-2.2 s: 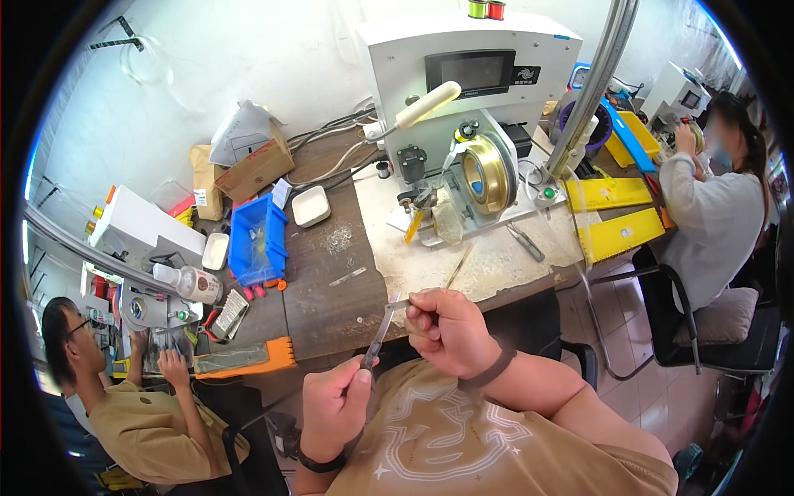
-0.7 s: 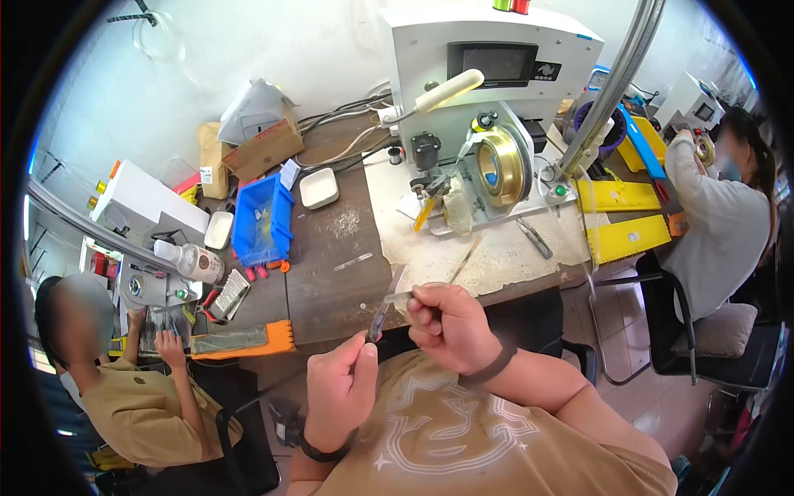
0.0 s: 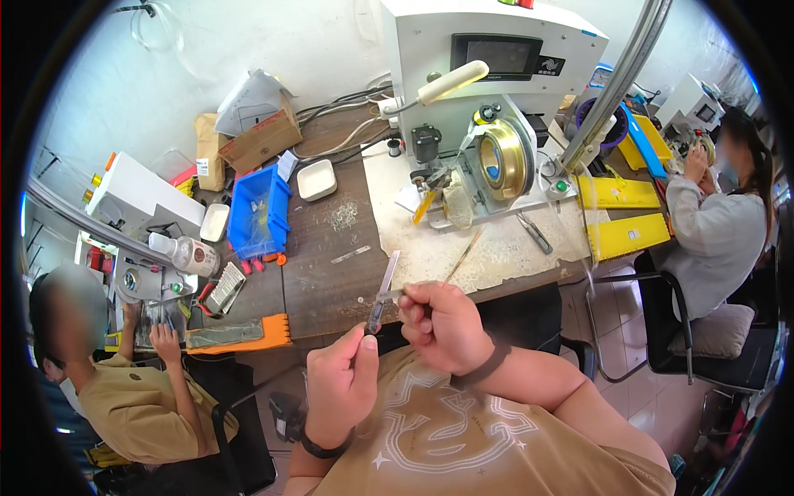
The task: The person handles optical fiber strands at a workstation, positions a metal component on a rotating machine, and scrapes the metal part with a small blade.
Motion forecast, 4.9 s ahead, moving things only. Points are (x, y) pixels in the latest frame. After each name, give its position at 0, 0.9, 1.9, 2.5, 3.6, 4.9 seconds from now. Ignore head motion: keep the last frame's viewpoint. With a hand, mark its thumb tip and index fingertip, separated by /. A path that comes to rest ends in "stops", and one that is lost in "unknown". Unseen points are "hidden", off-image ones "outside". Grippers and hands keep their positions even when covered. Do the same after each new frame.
long-bladed knife with dark handle: (380, 299) (381, 304) (339, 305) (334, 305) (402, 320) (402, 319)
small dark scraper blade: (397, 294) (395, 307) (437, 273) (412, 331) (429, 299) (419, 315)
left hand: (370, 340)/(375, 326) (371, 341)/(377, 331) (346, 312)/(358, 312) (379, 317)/(377, 318) (388, 354)/(398, 353) (389, 354)/(401, 353)
right hand: (409, 285)/(410, 303) (406, 290)/(407, 307) (448, 281)/(442, 285) (432, 326)/(408, 308) (433, 307)/(435, 307) (427, 314)/(430, 311)

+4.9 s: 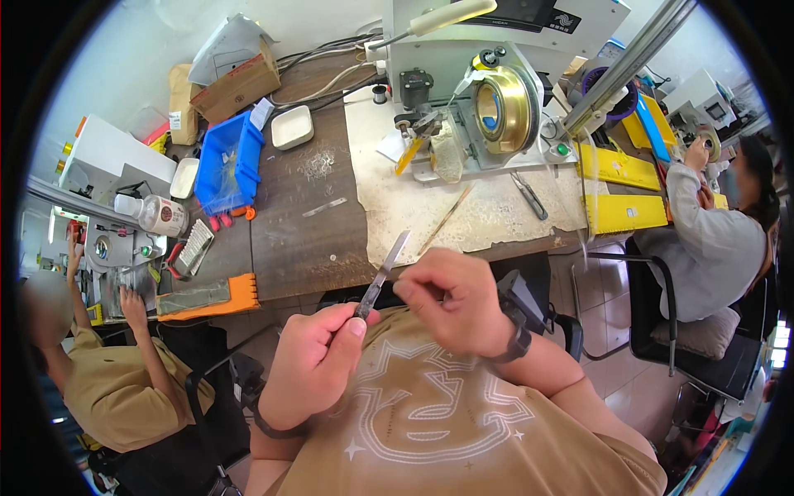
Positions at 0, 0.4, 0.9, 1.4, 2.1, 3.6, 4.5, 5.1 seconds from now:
small dark scraper blade: (396, 279) (407, 263) (404, 272) (398, 287) (422, 252) (400, 295) (402, 285) (421, 276)
right hand: (406, 278)/(409, 275) (411, 274)/(416, 273) (411, 281)/(415, 280) (413, 284)/(417, 281) (428, 263)/(430, 264) (414, 293)/(418, 290) (414, 291)/(416, 287) (427, 279)/(430, 278)

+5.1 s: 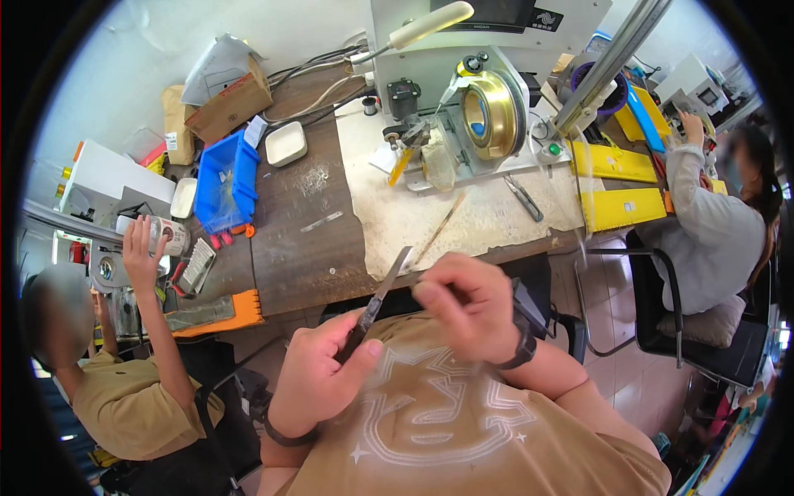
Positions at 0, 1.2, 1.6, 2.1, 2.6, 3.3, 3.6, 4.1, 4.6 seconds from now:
long-bladed knife with dark handle: (377, 296) (362, 353) (366, 357) (352, 347) (357, 350) (346, 337) (345, 334) (341, 332) (360, 353)
small dark scraper blade: (416, 286) (387, 350) (373, 344) (368, 353) (366, 339) (366, 345) (367, 342) (402, 368) (371, 337)
left hand: (370, 341)/(370, 322) (325, 315)/(311, 323) (334, 320)/(317, 322) (323, 307)/(306, 307) (328, 306)/(310, 304) (315, 291)/(296, 291) (315, 289)/(294, 288) (309, 287)/(288, 288) (325, 305)/(305, 302)
right hand: (422, 289)/(425, 288) (404, 346)/(403, 342) (389, 340)/(385, 337) (387, 347)/(381, 346) (386, 341)/(382, 335) (390, 345)/(383, 342) (390, 345)/(382, 342) (413, 370)/(411, 366) (393, 337)/(386, 332)

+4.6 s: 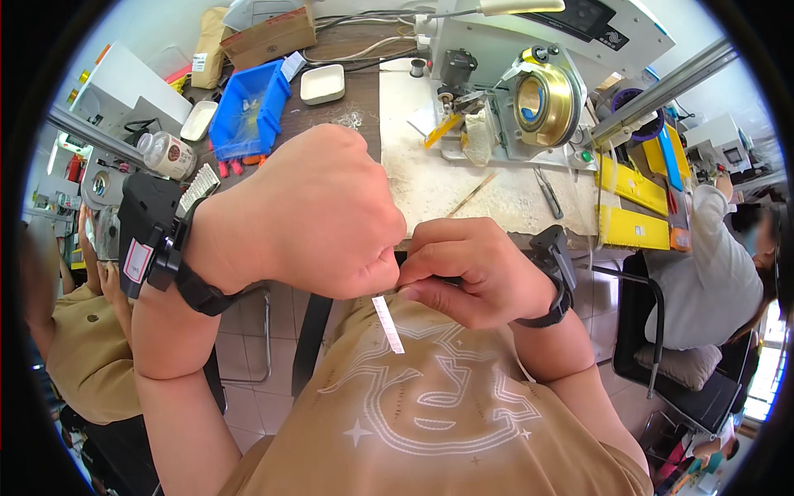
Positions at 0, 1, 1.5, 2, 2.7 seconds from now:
small dark scraper blade: (393, 290) (397, 318) (399, 313) (402, 326) (403, 306)
right hand: (416, 294)/(412, 287) (415, 320)/(417, 315) (424, 310)/(422, 305) (424, 327)/(423, 319) (429, 305)/(427, 299)

